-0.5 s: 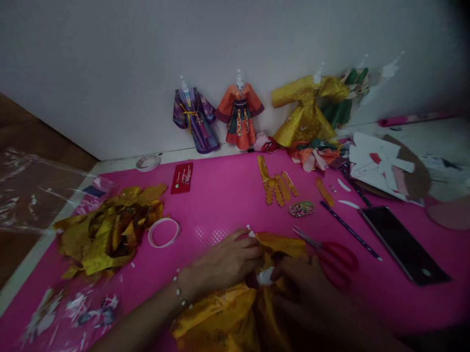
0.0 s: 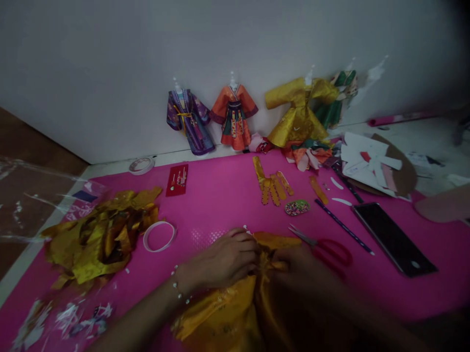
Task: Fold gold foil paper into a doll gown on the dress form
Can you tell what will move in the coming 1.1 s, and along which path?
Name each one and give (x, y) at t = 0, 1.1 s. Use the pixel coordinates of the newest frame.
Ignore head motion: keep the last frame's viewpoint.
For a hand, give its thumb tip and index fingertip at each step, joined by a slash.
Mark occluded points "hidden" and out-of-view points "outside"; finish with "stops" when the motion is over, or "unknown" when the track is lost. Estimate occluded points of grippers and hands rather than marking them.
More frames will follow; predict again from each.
right hand: (275, 272)/(281, 278) (273, 259)/(278, 260)

